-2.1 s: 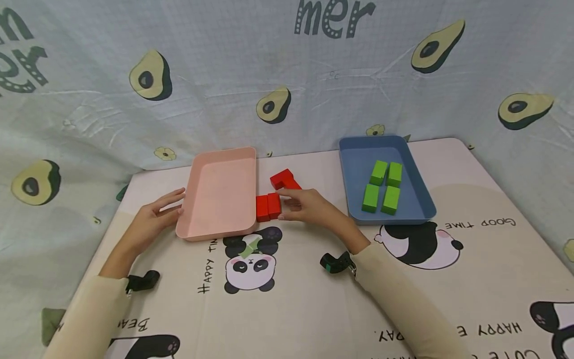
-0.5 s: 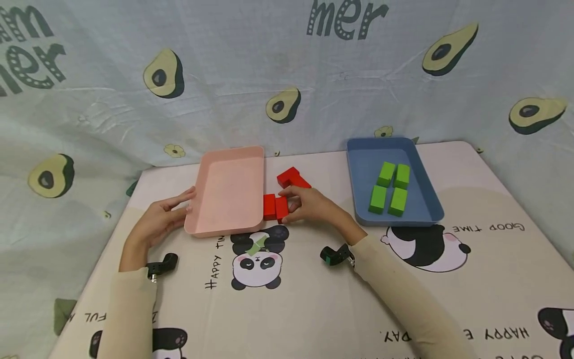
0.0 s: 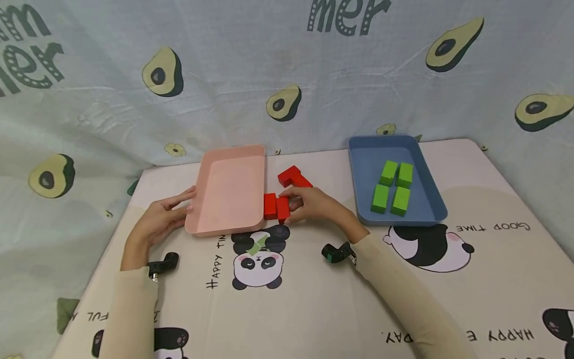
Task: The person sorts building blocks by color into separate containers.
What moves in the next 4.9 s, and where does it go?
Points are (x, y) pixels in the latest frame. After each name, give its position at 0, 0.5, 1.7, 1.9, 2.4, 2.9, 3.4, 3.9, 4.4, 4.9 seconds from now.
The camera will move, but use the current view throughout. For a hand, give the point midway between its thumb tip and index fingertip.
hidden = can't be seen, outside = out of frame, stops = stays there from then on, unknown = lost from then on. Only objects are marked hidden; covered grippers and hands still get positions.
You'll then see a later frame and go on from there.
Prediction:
red block: (283, 208) (286, 209) (294, 196) (295, 195) (293, 195) (286, 193) (283, 194) (279, 191) (277, 190) (273, 190)
right hand: (279, 209) (281, 210) (287, 198) (289, 196) (287, 196) (280, 194) (276, 194) (272, 193) (270, 192) (265, 191)

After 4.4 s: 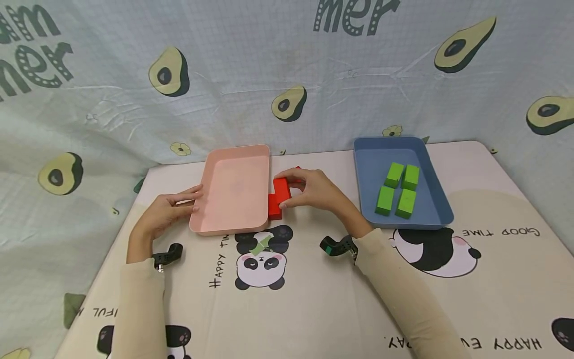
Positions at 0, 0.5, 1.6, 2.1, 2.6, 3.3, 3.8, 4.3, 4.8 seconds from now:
red block: (282, 190) (277, 191) (260, 188) (256, 185) (252, 189) (244, 191) (242, 192) (243, 193) (237, 194)
right hand: (275, 193) (269, 191) (252, 189) (249, 186) (244, 190) (236, 193) (234, 192) (234, 193) (229, 196)

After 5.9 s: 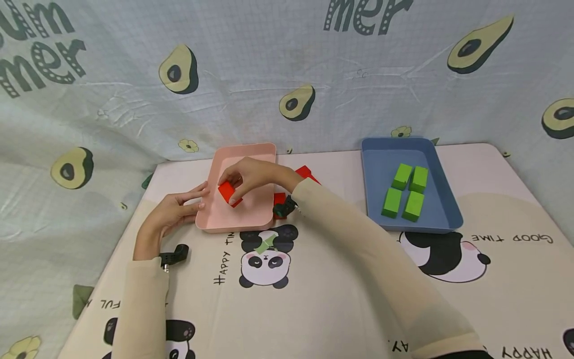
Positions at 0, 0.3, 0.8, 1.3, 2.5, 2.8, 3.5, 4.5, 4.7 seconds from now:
red block: (230, 193) (229, 197) (229, 210) stops
red block: (279, 199) (279, 199) (279, 199) (279, 199) (279, 199) (279, 199) (280, 206) (285, 206) (290, 206)
right hand: (221, 195) (220, 199) (224, 198) (253, 190) (282, 201) (282, 201) (281, 203) (282, 206) (287, 206)

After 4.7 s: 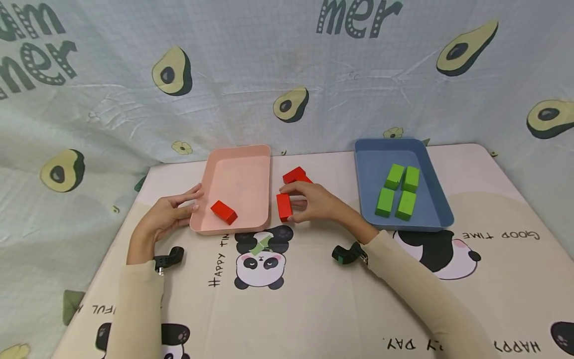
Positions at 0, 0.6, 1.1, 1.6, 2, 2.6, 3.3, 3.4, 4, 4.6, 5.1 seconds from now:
red block: (284, 206) (295, 200) (292, 194) (282, 200) (280, 202) (279, 200) (279, 197) (278, 196) (276, 196) (270, 195) (265, 197)
right hand: (281, 207) (287, 200) (281, 196) (271, 204) (268, 206) (270, 203) (269, 200) (269, 199) (267, 198) (261, 198) (256, 198)

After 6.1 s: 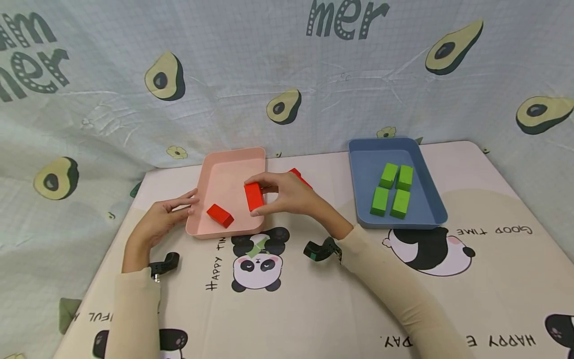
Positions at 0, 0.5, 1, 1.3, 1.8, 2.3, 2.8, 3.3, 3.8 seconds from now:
red block: (255, 197) (249, 195) (245, 196) (244, 197) (233, 199) (229, 194) (227, 189) (220, 196) (220, 201)
right hand: (245, 200) (240, 198) (236, 199) (235, 198) (224, 201) (221, 197) (216, 193) (212, 199) (213, 203)

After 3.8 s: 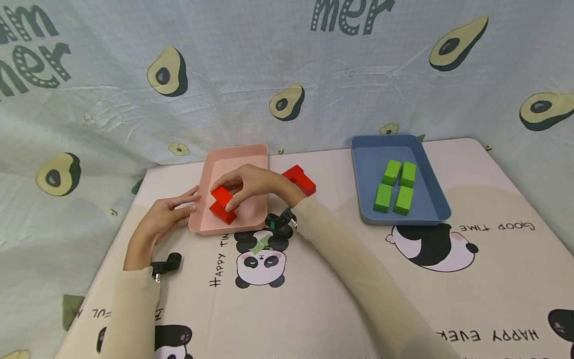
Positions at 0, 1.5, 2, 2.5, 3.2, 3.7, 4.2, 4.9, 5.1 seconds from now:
red block: (223, 197) (232, 193) (237, 202) stops
right hand: (216, 200) (224, 195) (228, 188) (263, 178) (298, 182) (297, 188) (303, 193) (296, 197) (294, 197)

